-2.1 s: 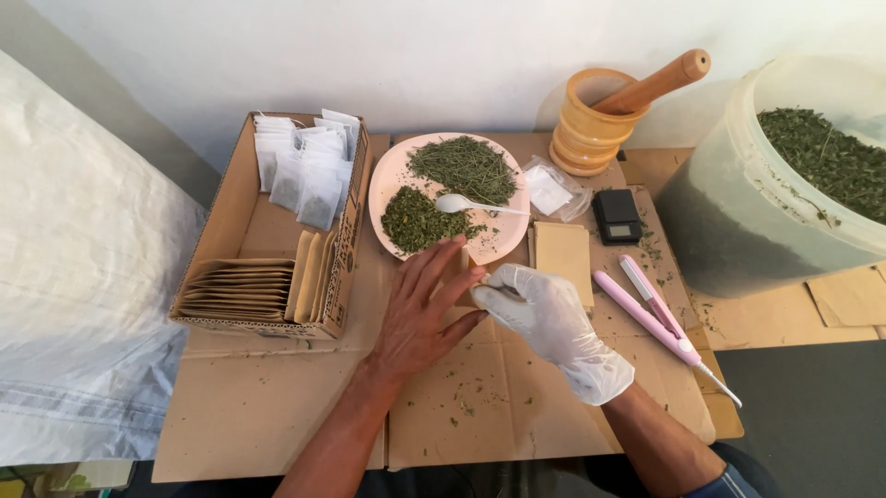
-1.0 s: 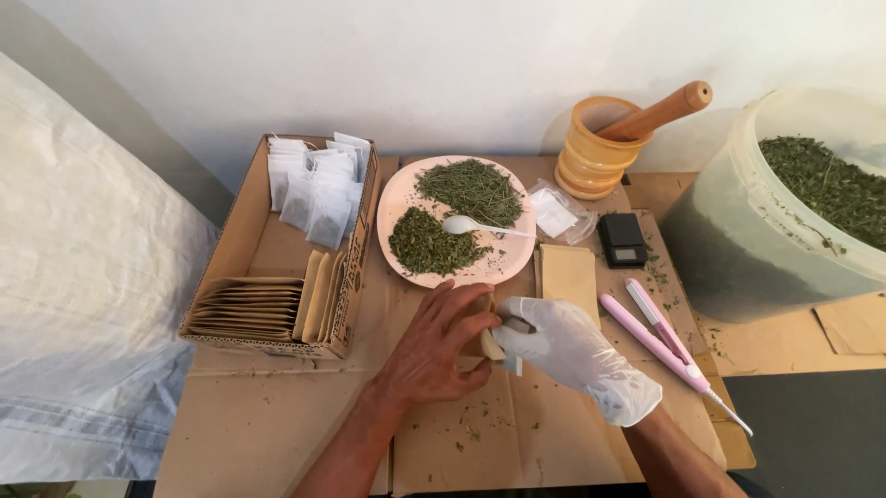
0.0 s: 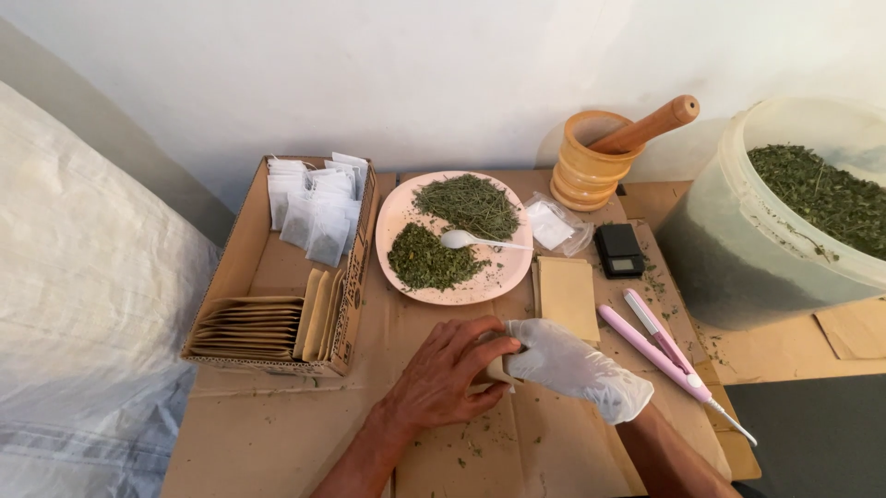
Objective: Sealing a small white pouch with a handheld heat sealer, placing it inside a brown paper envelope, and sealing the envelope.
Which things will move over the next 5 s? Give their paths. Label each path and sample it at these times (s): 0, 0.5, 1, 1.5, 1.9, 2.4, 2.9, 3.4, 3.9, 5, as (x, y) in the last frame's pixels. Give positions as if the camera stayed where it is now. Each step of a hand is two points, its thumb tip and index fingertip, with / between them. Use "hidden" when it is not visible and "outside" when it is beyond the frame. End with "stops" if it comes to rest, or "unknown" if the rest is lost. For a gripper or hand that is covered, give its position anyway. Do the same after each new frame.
brown paper envelope: (494, 367) (490, 382) (492, 379) (486, 377) (466, 354) (469, 355) (473, 354) (462, 342) (457, 339) (455, 343)
small white tea pouch: hidden hidden hidden hidden (513, 319) (511, 333) (493, 325) (476, 313) (475, 316) (463, 333)
left hand: (505, 381)/(513, 344) (517, 394)/(518, 337) (518, 391)/(523, 335) (518, 389)/(515, 325) (497, 370)/(474, 301) (507, 381)/(482, 298) (511, 385)/(475, 290) (505, 364)/(455, 283) (500, 349)/(452, 285) (474, 341)/(463, 310)
right hand: (514, 360)/(494, 357) (507, 350)/(506, 352) (501, 372)/(507, 377) (495, 365)/(501, 359) (508, 321)/(500, 309) (528, 326)/(509, 310) (508, 320)/(492, 309) (483, 328)/(471, 315) (479, 334)/(482, 277) (472, 347)/(458, 330)

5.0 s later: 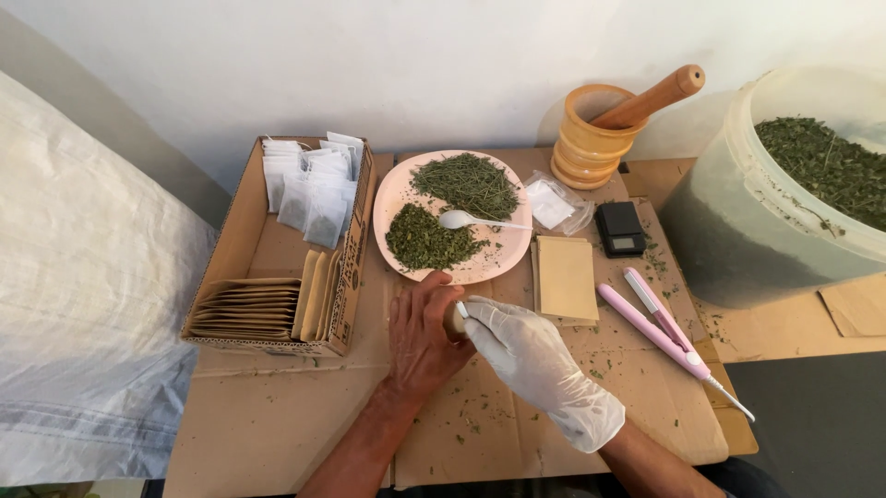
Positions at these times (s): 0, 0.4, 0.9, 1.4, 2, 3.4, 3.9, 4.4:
brown paper envelope: (453, 321) (448, 319) (447, 324) (456, 327) (463, 306) stops
left hand: (472, 320)/(460, 288) (478, 317)/(446, 290) (469, 317)/(450, 297) (468, 320)/(462, 306) (494, 327)/(457, 293) (432, 292)/(447, 269) (455, 304)/(463, 271) (448, 299)/(458, 315)
right hand: (470, 325)/(456, 308) (459, 337)/(450, 325) (456, 338)/(465, 346) (440, 346)/(444, 327) (438, 320)/(426, 319) (472, 328)/(453, 304) (474, 331)/(458, 309) (472, 320)/(454, 307)

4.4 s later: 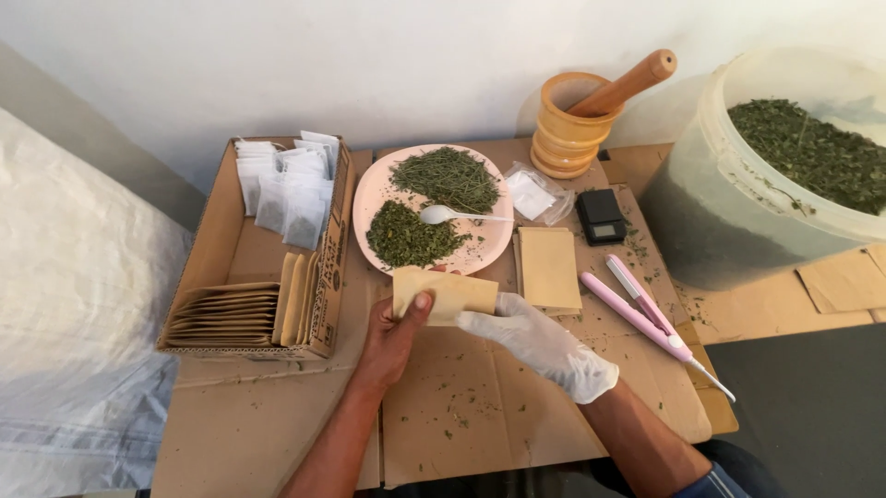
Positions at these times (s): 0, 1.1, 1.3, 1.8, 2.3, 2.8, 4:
brown paper envelope: (444, 297) (435, 277) (437, 277) (457, 323) (465, 338) (456, 346) (446, 348)
left hand: (425, 294)/(437, 310) (426, 295)/(416, 270) (429, 297)/(419, 280) (433, 319)/(438, 286) (439, 308)/(443, 296) (441, 308)/(447, 298) (426, 304)/(430, 301)
right hand: (446, 315)/(429, 302) (480, 280)/(491, 246) (471, 290)/(487, 245) (474, 320)/(487, 312) (471, 302)/(464, 286) (463, 318)/(454, 301) (473, 325)/(455, 312)

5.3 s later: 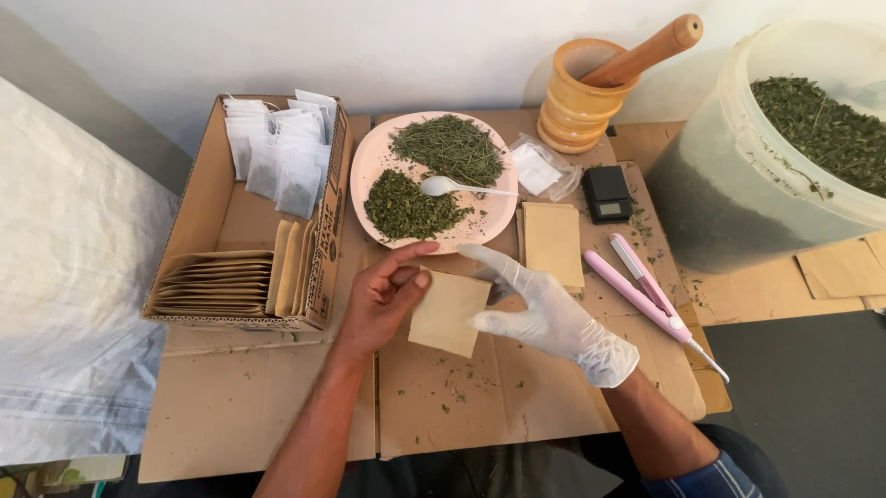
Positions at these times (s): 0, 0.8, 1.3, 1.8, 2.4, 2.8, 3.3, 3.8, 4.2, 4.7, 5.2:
brown paper envelope: (448, 313) (459, 298) (459, 285) (459, 285) (469, 294) (470, 299) (470, 304) (471, 312) (473, 310) hidden hidden
pink handheld heat sealer: (642, 292) (642, 292) (636, 282) (646, 276) (536, 294) (512, 285) (510, 285) (502, 298) (498, 294) (495, 292) (492, 282)
left hand: (422, 278)/(432, 251) (459, 305)/(461, 275) (454, 294)/(459, 273) (453, 294)/(458, 272) (459, 309)/(463, 293) (467, 311)/(471, 298) (468, 317)/(475, 295) (468, 313)/(470, 275) (465, 304)/(469, 271) (460, 302)/(463, 269) (457, 292)/(462, 262)
right hand: (466, 322)/(462, 243) (486, 275)/(482, 272) (614, 293)/(657, 254) (627, 294)/(654, 262) (516, 327)/(529, 266) (502, 312)/(507, 264) (502, 303)/(503, 268) (495, 317)/(497, 288) (494, 309)/(493, 282) (502, 308)/(497, 279) (495, 296)/(487, 268)

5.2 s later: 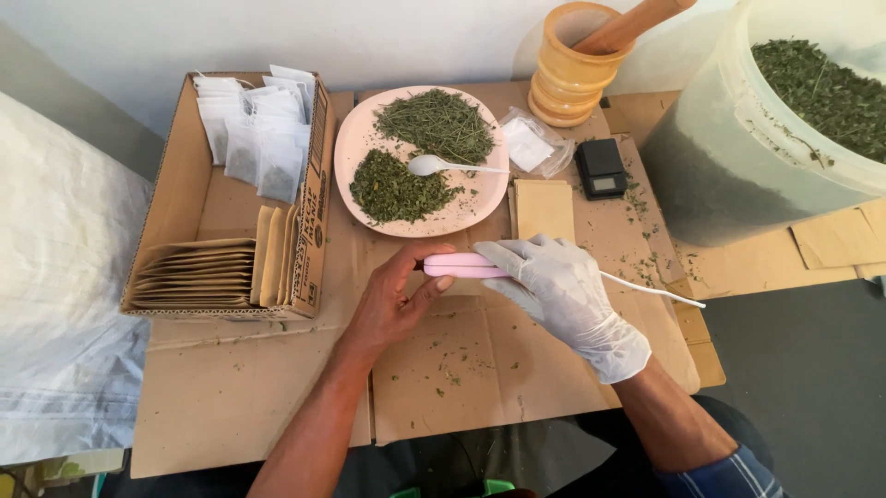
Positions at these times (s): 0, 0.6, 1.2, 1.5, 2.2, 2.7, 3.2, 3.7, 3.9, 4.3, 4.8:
brown paper envelope: hidden hidden hidden hidden hidden (443, 267) (447, 264) (441, 289) (442, 289) (439, 290) (443, 280)
pink handheld heat sealer: (483, 266) (479, 263) (476, 261) (476, 260) (475, 264) (487, 248) (491, 253) (481, 260) (476, 262) stops
left hand: (448, 277)/(452, 246) (444, 274)/(445, 241) (442, 273)/(441, 241) (444, 270)/(443, 241) (440, 268)/(441, 246) (454, 288)/(448, 243) (449, 284)/(448, 248) (422, 264)/(427, 237) (435, 270)/(438, 244) (435, 258)/(440, 240) (434, 259)/(441, 237)
right hand: (487, 279)/(478, 251) (482, 274)/(473, 246) (482, 273)/(473, 246) (481, 273)/(472, 245) (476, 277)/(469, 248) (488, 258)/(484, 231) (496, 257)/(479, 244) (483, 266)/(473, 250) (479, 276)/(479, 249) stops

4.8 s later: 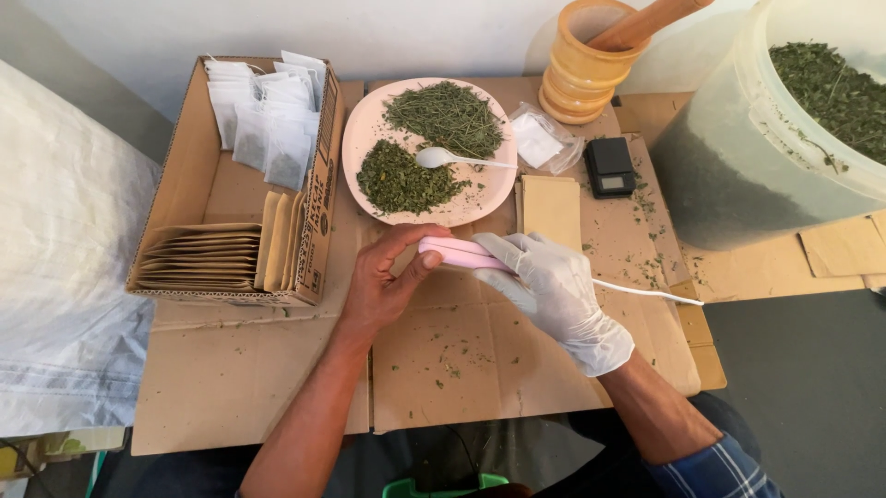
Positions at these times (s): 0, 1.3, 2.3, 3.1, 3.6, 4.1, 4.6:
brown paper envelope: (446, 273) hidden (470, 227) (465, 252) (461, 268) (463, 280) (461, 280)
pink handheld heat sealer: (476, 256) (479, 255) (489, 249) (497, 245) (497, 240) (493, 247) (491, 248)
left hand: (438, 251)/(446, 229) (452, 267)/(453, 233) (466, 263)/(455, 238) (465, 264)/(466, 228) (472, 266)/(464, 202) (463, 259)/(463, 226) (462, 261)/(459, 228)
right hand: (480, 271)/(478, 241) (487, 268)/(481, 237) (497, 259)/(492, 233) (499, 256)/(493, 225) (498, 251)/(495, 221) (495, 256)/(491, 230) (493, 253)/(487, 229)

